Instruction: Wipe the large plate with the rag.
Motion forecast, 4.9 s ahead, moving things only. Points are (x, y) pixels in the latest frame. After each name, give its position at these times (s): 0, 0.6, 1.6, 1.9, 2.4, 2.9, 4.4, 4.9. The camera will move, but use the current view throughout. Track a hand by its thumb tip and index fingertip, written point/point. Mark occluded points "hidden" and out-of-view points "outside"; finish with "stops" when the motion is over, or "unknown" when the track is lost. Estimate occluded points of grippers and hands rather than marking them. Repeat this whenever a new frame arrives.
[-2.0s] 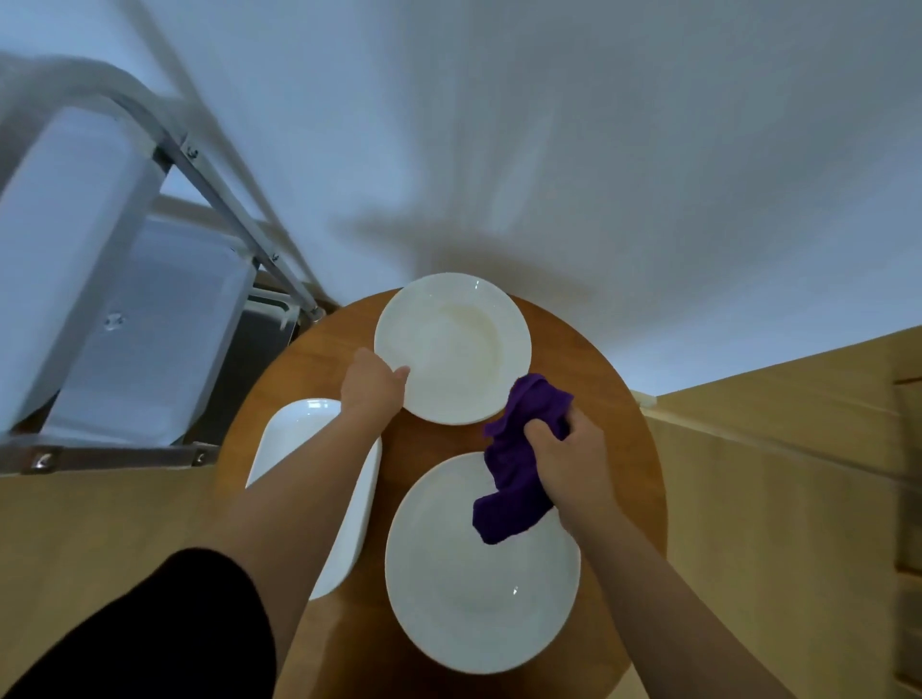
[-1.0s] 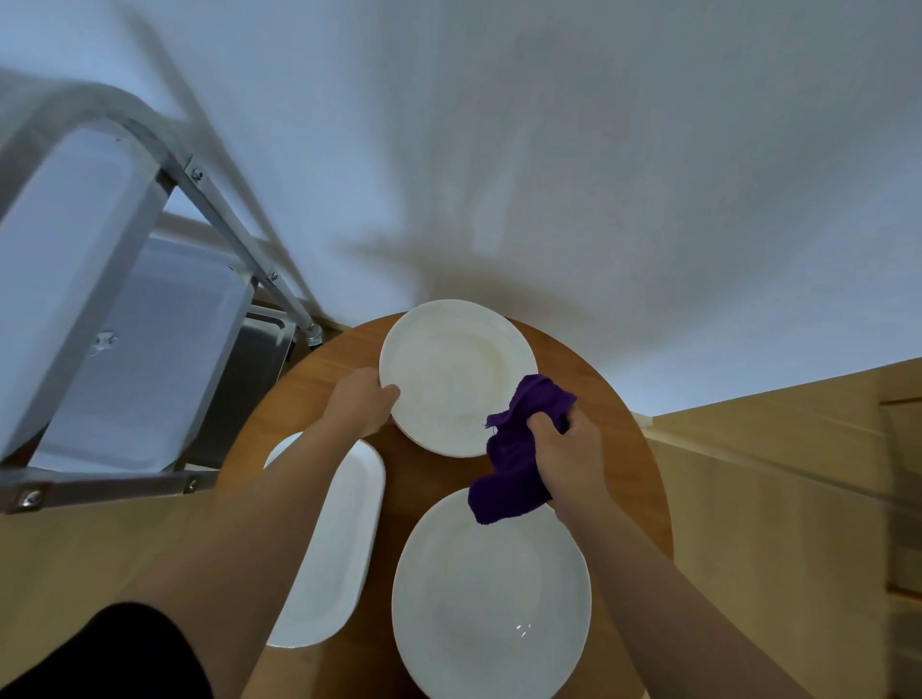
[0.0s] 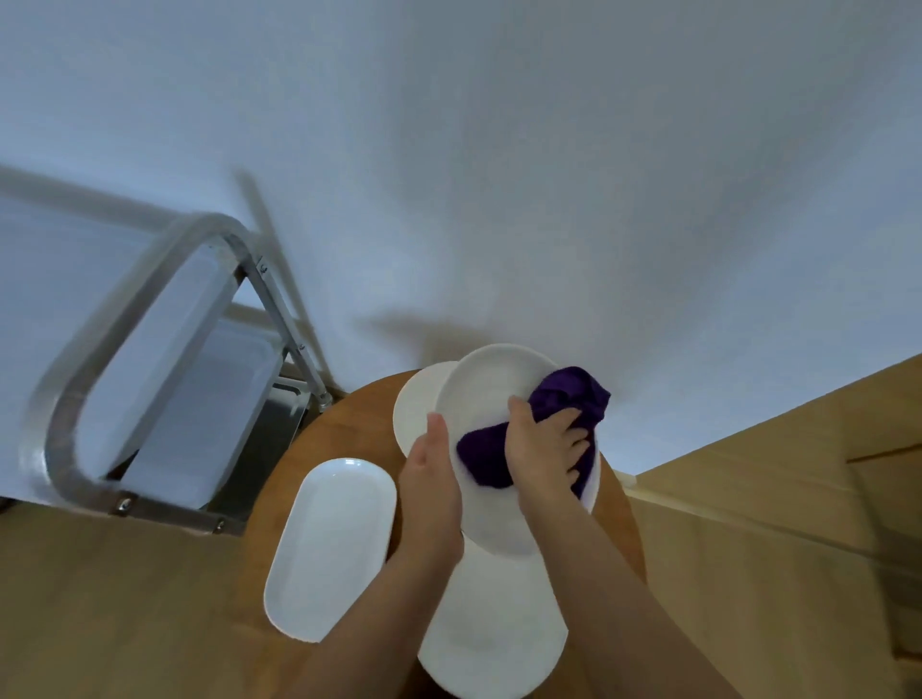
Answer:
purple rag: (540, 419) (447, 554) (549, 514) (448, 602) (689, 654) (692, 541) (694, 538) (676, 500)
large round white plate: (513, 447) (465, 441) (499, 536) (509, 505) (540, 495) (384, 478) (518, 467) (508, 485)
left hand: (428, 411)/(457, 419) (319, 386)/(380, 407) (338, 441)/(412, 456) (338, 418)/(409, 444) (314, 388)/(350, 393) (237, 343)/(225, 452) (267, 420)/(404, 437) (361, 413)/(474, 413)
right hand: (519, 397)/(579, 403) (419, 576)/(415, 490) (491, 556)/(502, 417) (356, 695)/(453, 509) (572, 662)/(614, 478) (714, 513)/(690, 478) (698, 505)/(663, 423) (670, 471)/(728, 382)

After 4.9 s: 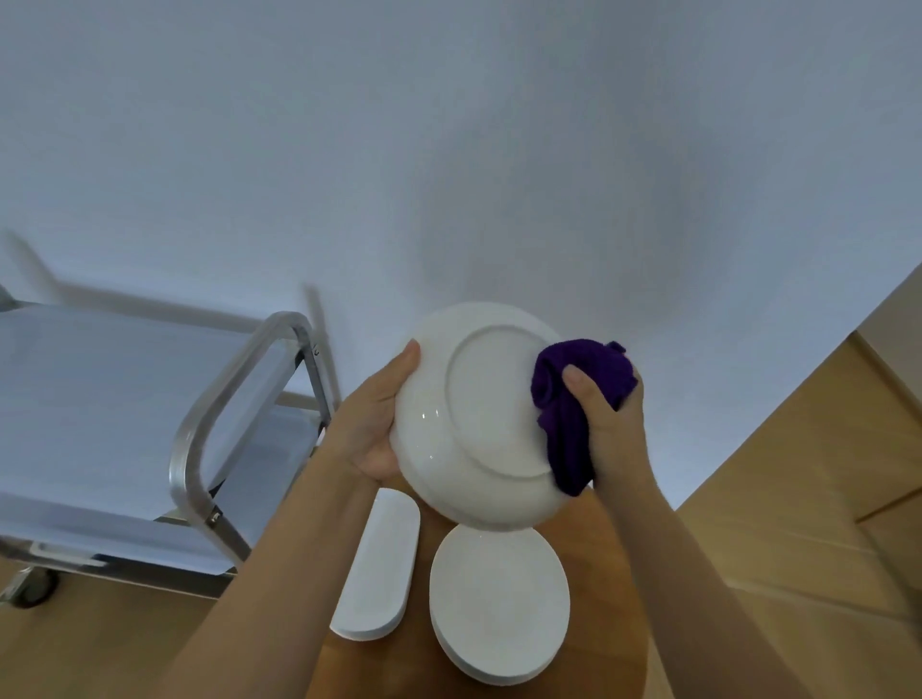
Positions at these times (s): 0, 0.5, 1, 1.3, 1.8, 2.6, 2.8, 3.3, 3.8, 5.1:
purple rag: (576, 404) (568, 406) (489, 430) (536, 479) (590, 435) (611, 554) (599, 563) (597, 551) (559, 547) (541, 472)
large round white plate: (491, 414) (487, 416) (469, 418) (473, 433) (489, 444) (500, 558) (501, 572) (505, 582) (499, 596) (500, 604)
left hand: (420, 343)/(467, 349) (451, 369)/(465, 368) (432, 367)/(447, 374) (447, 387)/(456, 393) (543, 478)/(547, 432) (437, 550)/(447, 550) (442, 566)/(448, 568) (446, 564)/(431, 555) (439, 568)/(424, 573) (443, 474)/(433, 464)
right hand: (557, 370)/(600, 348) (559, 377)/(584, 378) (459, 443)/(478, 396) (505, 486)/(526, 443) (547, 412)/(540, 415) (574, 539)/(582, 539) (566, 555)/(577, 548) (567, 548)/(582, 535) (530, 550)/(555, 524) (516, 488)/(539, 453)

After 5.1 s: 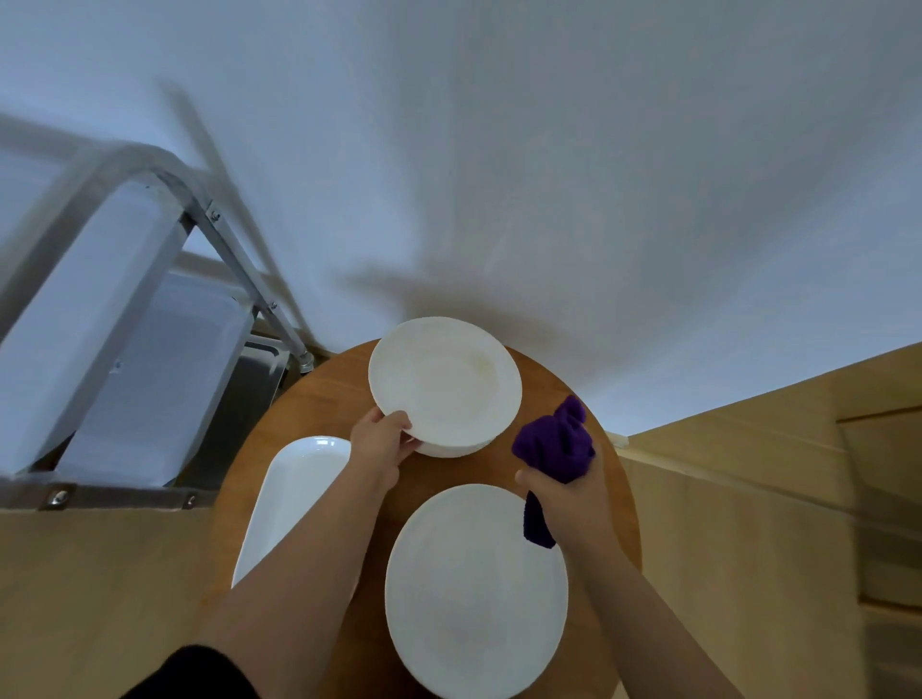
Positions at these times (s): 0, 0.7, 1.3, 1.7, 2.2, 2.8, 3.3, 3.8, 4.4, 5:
purple rag: (553, 455) (484, 528) (357, 648) (553, 683) outside outside outside outside (711, 613) (806, 606)
large round white plate: (445, 382) (459, 498) (468, 552) (470, 606) (543, 674) (496, 672) outside outside outside outside
left hand: (409, 423)/(397, 401) (329, 435)/(365, 461) (254, 449)/(333, 460) (288, 459)/(330, 476) (349, 521)/(408, 527) (272, 511)/(337, 520) (220, 446)/(332, 421) (174, 422)/(132, 576) outside (283, 568)/(460, 487)
right hand: (513, 476)/(553, 424) (443, 487)/(529, 437) (338, 679)/(262, 519) outside/(496, 627) outside/(291, 665) outside/(359, 668) outside/(718, 569) outside outside/(656, 377) (689, 583)/(731, 427)

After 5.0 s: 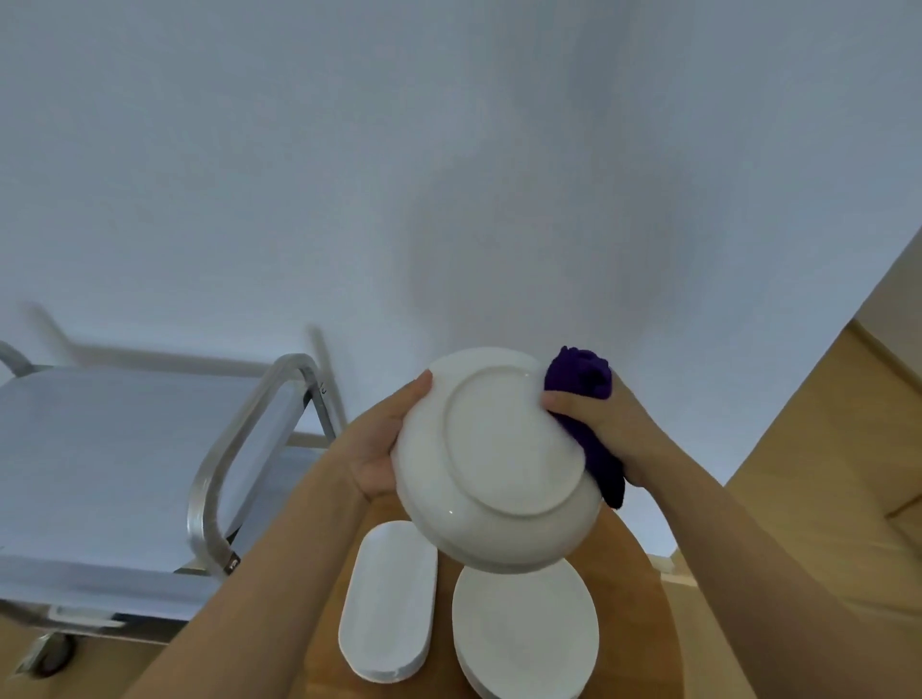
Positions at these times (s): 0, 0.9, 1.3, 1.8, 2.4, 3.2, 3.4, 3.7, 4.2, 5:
purple rag: (583, 411) (533, 400) (510, 474) (583, 500) (654, 608) (611, 572) (594, 567) (560, 544) (560, 535) (569, 513)
large round white plate: (497, 458) (488, 426) (479, 445) (484, 481) (535, 577) (519, 635) (523, 635) (527, 649) stops
large round white plate: (484, 487) (484, 487) (484, 487) (484, 487) (484, 487) (484, 487) (484, 487) (484, 487) (479, 484) (513, 453)
left hand: (435, 376)/(472, 395) (476, 386)/(484, 398) (441, 392)/(459, 403) (535, 499)/(521, 494) (460, 547)/(451, 537) (450, 605)/(442, 605) (453, 609)/(447, 609) (459, 519)/(460, 535) (461, 526)/(455, 526) (472, 466)/(464, 455)
right hand: (537, 398)/(550, 367) (516, 372)/(534, 343) (500, 511)/(489, 450) (570, 428)/(557, 448) (614, 571)/(609, 560) (599, 556)/(606, 535) (581, 561)/(585, 532) (553, 538)/(557, 515) (552, 520)/(561, 507) (564, 492)/(567, 477)

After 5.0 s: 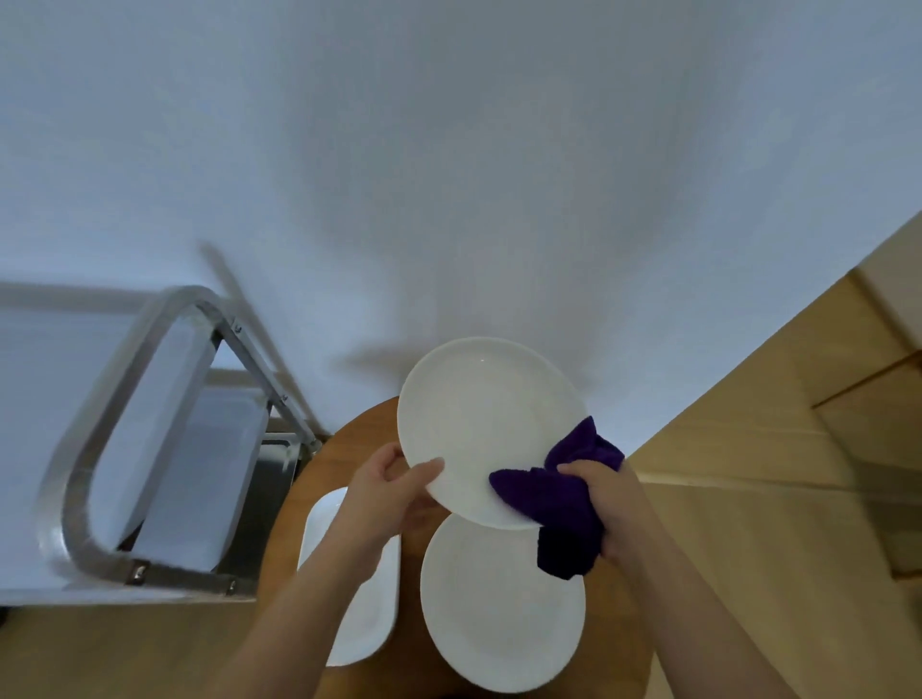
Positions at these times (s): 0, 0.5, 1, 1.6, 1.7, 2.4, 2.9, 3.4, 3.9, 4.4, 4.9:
purple rag: (562, 499) (562, 493) (460, 496) (513, 641) (545, 607) (448, 591) (510, 498) (471, 572) (606, 528) (606, 451) (448, 558)
large round white plate: (493, 432) (484, 497) (496, 555) (466, 519) (469, 529) (515, 602) (450, 527) (449, 506) (452, 504) (380, 517) (377, 584)
left hand: (439, 455)/(427, 438) (376, 441)/(415, 446) (357, 484)/(402, 492) (328, 451)/(381, 455) (333, 455)/(391, 464) (387, 486)/(436, 504) (293, 457)/(354, 460) (315, 439)/(365, 453) (287, 474)/(335, 468) (270, 428)/(251, 523) (395, 518)/(344, 541)
right hand: (556, 471)/(559, 453) (557, 476)/(607, 409) (398, 496)/(412, 390) (503, 623)/(457, 655) (525, 587)/(502, 619) outside/(361, 592) (465, 575)/(467, 458) (452, 651)/(429, 554) (516, 562)/(513, 469) (617, 420)/(568, 406) (446, 579)/(401, 419)

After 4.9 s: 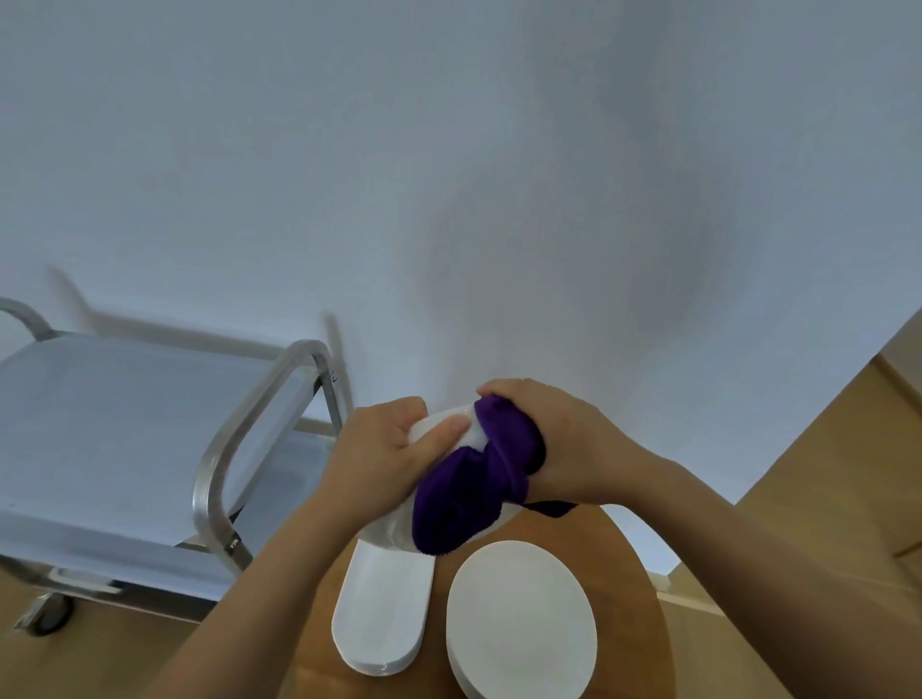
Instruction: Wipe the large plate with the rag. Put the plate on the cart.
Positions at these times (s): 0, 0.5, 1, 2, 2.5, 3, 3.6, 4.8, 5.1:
purple rag: (483, 473) (559, 451) (571, 425) (610, 446) (598, 508) (603, 517) (572, 540) (580, 547) (580, 547)
large round white plate: (439, 481) (471, 427) (493, 471) (555, 485) (535, 514) (523, 591) (515, 626) (525, 627) (526, 630)
left hand: (462, 411)/(427, 446) (371, 371)/(405, 398) (433, 408)/(461, 412) (572, 513)/(569, 527) (552, 537)/(541, 537) (535, 668)/(561, 609) outside/(527, 695) (471, 587)/(456, 589) (468, 584)/(458, 581)
right hand: (480, 486)/(466, 388) (523, 468)/(563, 396) (551, 408)/(567, 379) (606, 432)/(587, 438) (595, 468)/(601, 467) (596, 495)/(610, 482) (560, 528)/(582, 503) (575, 590)/(561, 592) (579, 587)/(563, 593)

